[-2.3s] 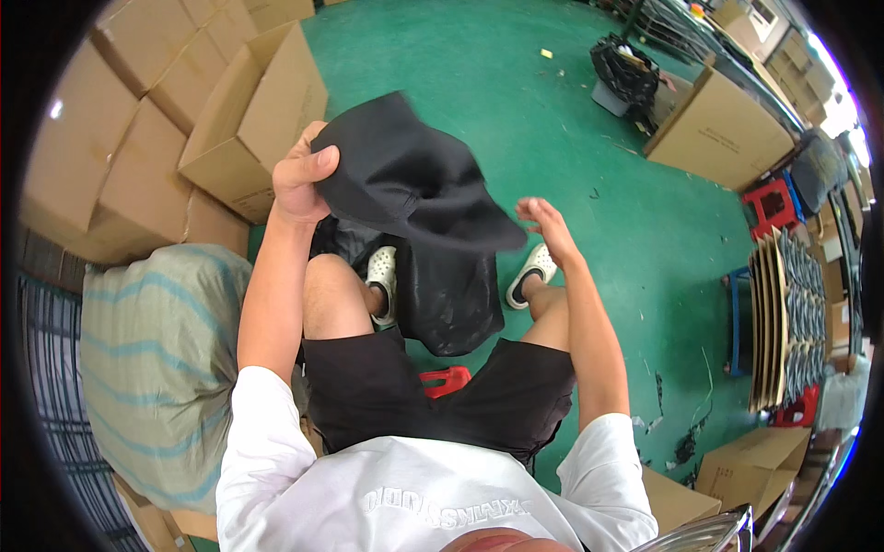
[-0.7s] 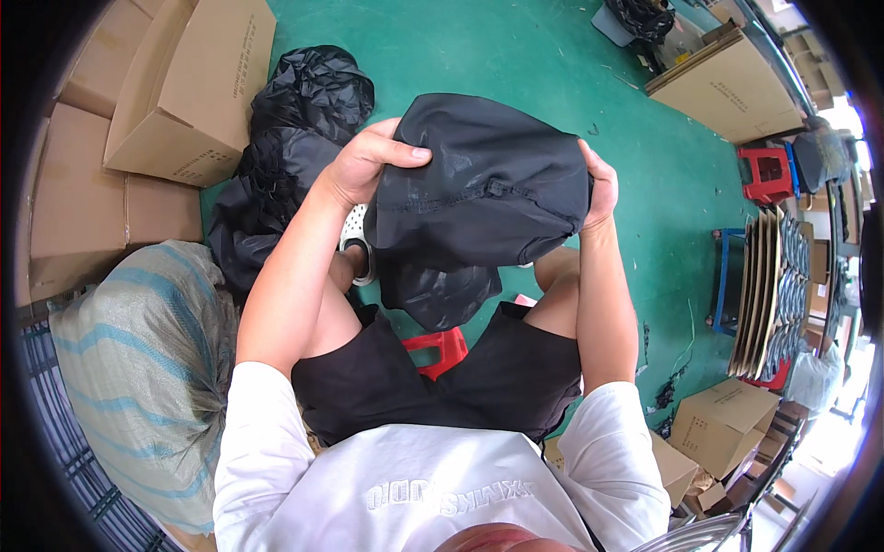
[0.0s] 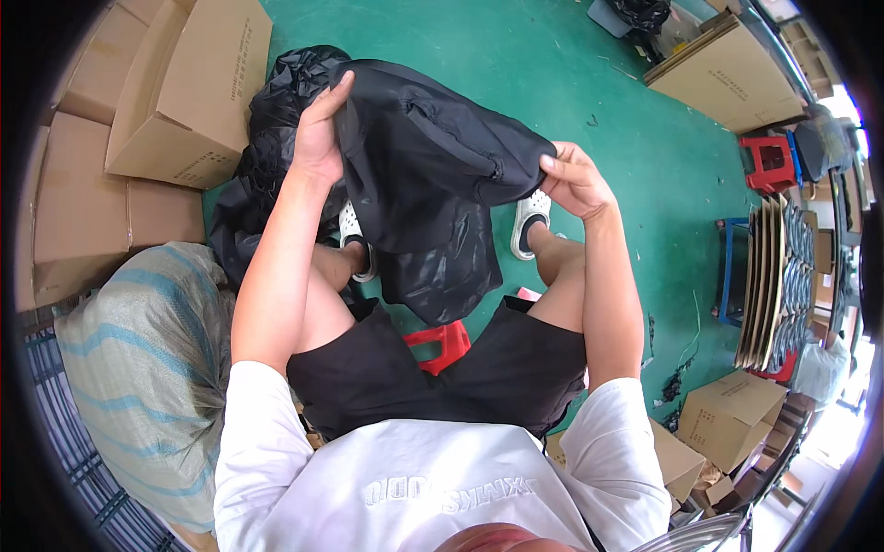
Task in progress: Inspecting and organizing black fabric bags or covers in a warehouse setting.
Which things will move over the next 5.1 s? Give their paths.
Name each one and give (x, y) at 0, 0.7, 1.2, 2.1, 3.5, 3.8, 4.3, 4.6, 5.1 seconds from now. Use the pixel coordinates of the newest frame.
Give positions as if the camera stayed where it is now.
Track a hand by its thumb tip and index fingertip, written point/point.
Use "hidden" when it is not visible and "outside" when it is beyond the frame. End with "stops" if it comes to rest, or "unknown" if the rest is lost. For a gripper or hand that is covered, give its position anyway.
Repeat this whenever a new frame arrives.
black fabric cover: (435, 155) (447, 274) (451, 325) (436, 223) (437, 224) (437, 220) (438, 219) (435, 224) (441, 220)
left hand: (341, 81)/(366, 76) (383, 278)/(385, 271) (350, 335)/(372, 314) (382, 135)/(388, 142) (391, 262)/(390, 266) (387, 273)/(386, 275) (386, 275)/(385, 276) (393, 257)/(372, 256) (374, 248)/(359, 226)
right hand: (545, 162)/(521, 149) (529, 236)/(518, 236) (538, 280)/(529, 277) (468, 128)/(465, 129) (504, 262)/(504, 269) (504, 277)/(501, 278) (502, 269)/(501, 274) (486, 256)/(502, 245) (476, 259)/(498, 247)

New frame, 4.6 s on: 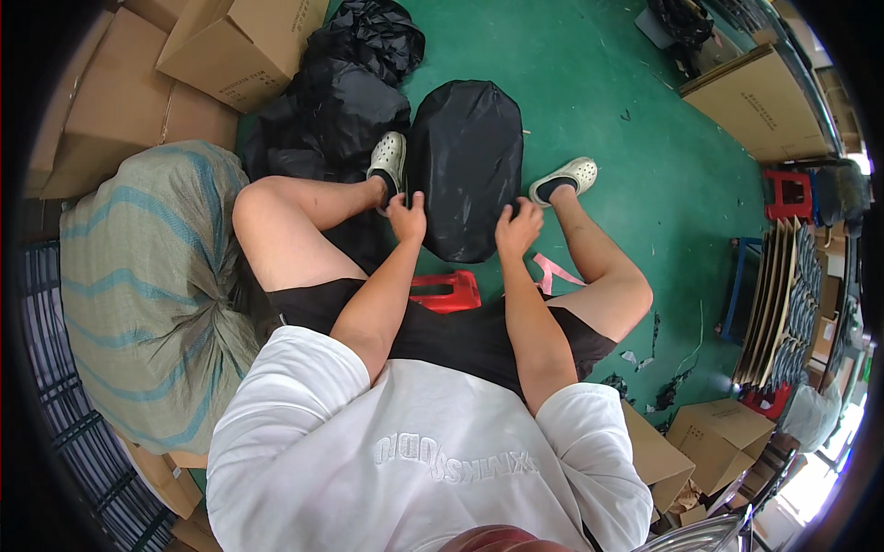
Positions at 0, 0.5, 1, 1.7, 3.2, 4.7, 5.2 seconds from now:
black fabric cover: hidden hidden (306, 237) (309, 232) (257, 165) (457, 72) (515, 93)
left hand: (419, 195)/(398, 194) (417, 146)/(406, 125) (309, 246)/(295, 242) (313, 246)/(295, 252) (230, 112)/(246, 95) (379, 3)/outside (458, 44)/(467, 64)
right hand: (510, 209)/(527, 201) (499, 214)/(521, 208) (502, 211)/(519, 210) (504, 212)/(517, 211) (512, 194)/(529, 192) (532, 65)/(517, 60) (589, 69)/(567, 65)

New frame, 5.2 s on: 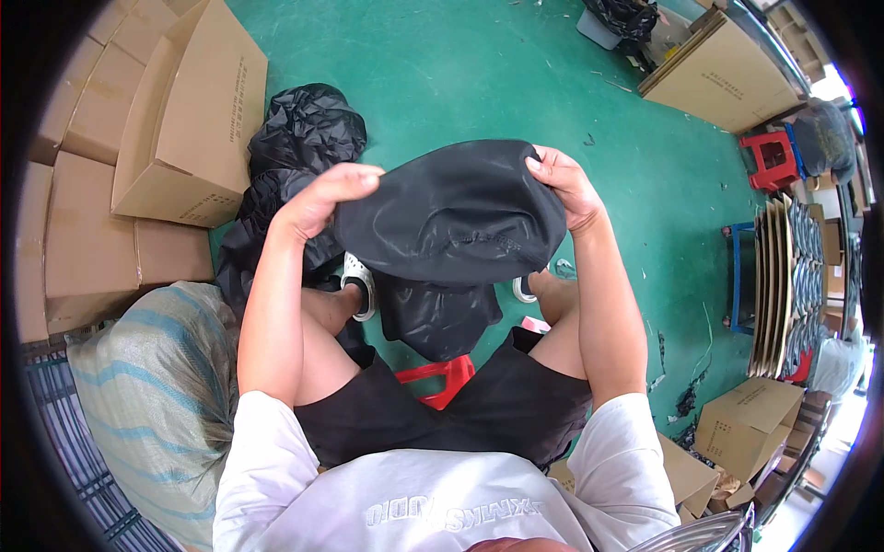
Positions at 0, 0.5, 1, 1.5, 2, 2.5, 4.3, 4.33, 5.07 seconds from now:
black fabric cover: (453, 214) (472, 231) (446, 203) (449, 195) (451, 361) (447, 544) (430, 274) (422, 275) (430, 280)
left hand: (375, 180)/(394, 191) (447, 243)/(464, 222) (346, 150)/(380, 143) (347, 140)/(375, 142) (360, 263)/(372, 259) (305, 519)/(319, 512) (377, 278)/(391, 282) (376, 284)/(387, 287) (387, 305)/(391, 311)
right hand: (531, 158)/(506, 158) (525, 172)/(501, 170) (571, 235)/(523, 197) (566, 167)/(547, 149) (552, 245)/(534, 236) (585, 425)/(607, 389) (502, 267)/(504, 276) (500, 271)/(503, 279) (510, 295)/(513, 295)

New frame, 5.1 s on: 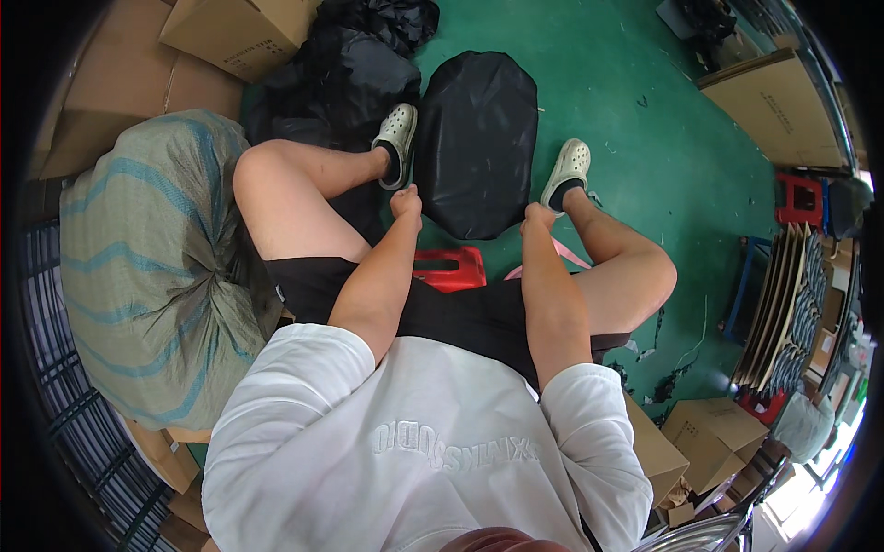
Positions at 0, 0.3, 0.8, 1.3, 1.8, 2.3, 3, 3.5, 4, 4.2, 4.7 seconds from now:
left hand: (412, 182)/(413, 190) (419, 146)/(412, 146) unknown
right hand: (535, 206)/(537, 210) (560, 142)/(559, 142) unknown

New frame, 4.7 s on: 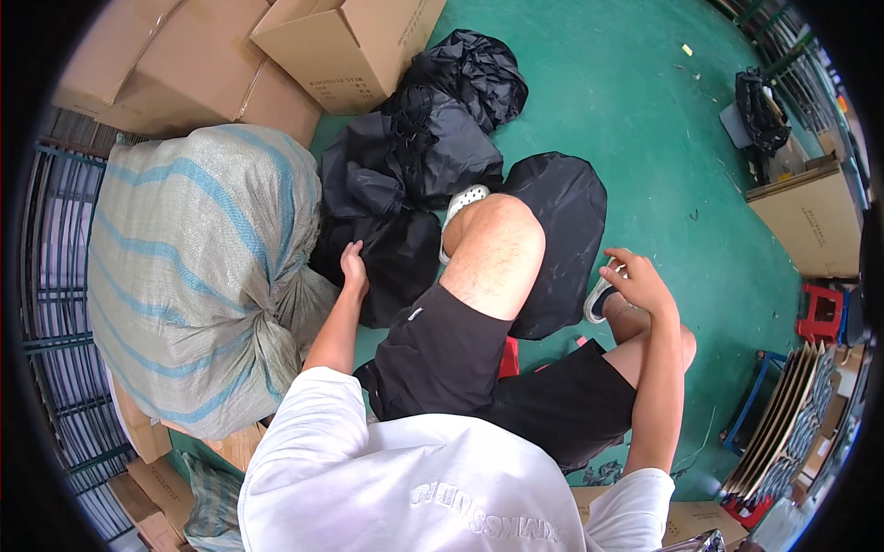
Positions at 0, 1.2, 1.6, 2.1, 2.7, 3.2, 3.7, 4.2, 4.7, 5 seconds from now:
black fabric cover: (384, 262) (638, 114) (636, 141) (647, 145) (641, 166) (643, 162) (637, 173) (633, 184) (636, 174) (638, 166)
left hand: (358, 242)/(353, 240) (559, 82)/(610, 69) (543, 95)/(577, 80) (568, 100)/(588, 91) (610, 131)/(606, 136) (594, 95)/(603, 114) (599, 135)/(601, 134) (612, 188)/(622, 166) (611, 159)/(630, 149) (594, 106)/(605, 119)
right hand: (603, 270)/(607, 252) (688, 169)/(660, 154) (703, 194)/(674, 169) (714, 204)/(697, 171) (704, 185)/(685, 164) (710, 187)/(686, 164) (699, 190)/(673, 171) (686, 182)/(664, 169) (688, 177)/(664, 164) (691, 181)/(672, 167)

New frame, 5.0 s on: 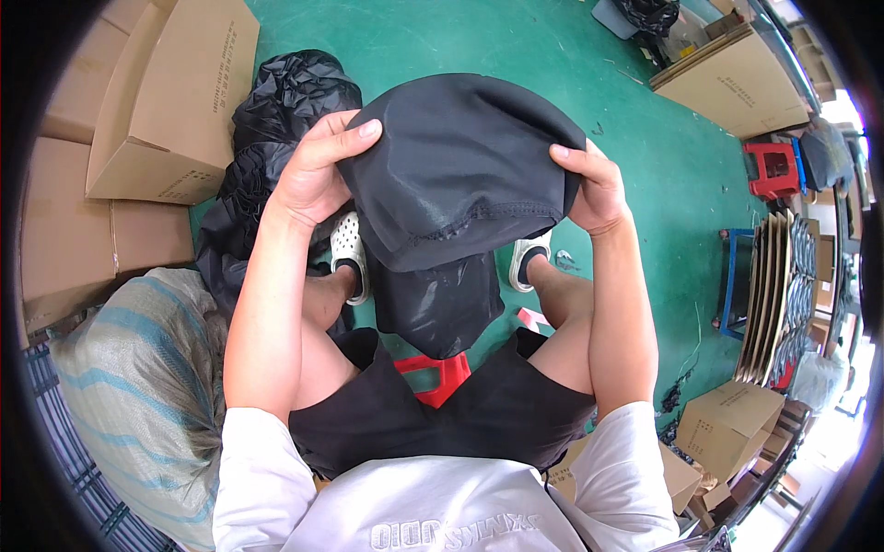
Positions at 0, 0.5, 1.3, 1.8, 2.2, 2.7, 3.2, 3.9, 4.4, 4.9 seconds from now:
black fabric cover: (461, 171) (431, 171) (466, 360) (462, 351) (437, 254) (431, 249) (430, 256) (432, 240) stops
left hand: (370, 123)/(400, 124) (322, 94)/(347, 102) (310, 328)/(335, 316) (364, 309)/(387, 295) (378, 184)/(386, 187) (377, 157)/(378, 166) (366, 183)/(369, 198) (372, 289)/(379, 292) stops
right hand: (558, 140)/(529, 127) (530, 181)/(515, 170) (606, 315)/(599, 316) (540, 277)/(529, 281) (486, 176)/(480, 179) (467, 151)/(467, 156) (491, 191)/(488, 203) (503, 276)/(502, 278) (502, 290)/(502, 291) (496, 291)/(495, 290)

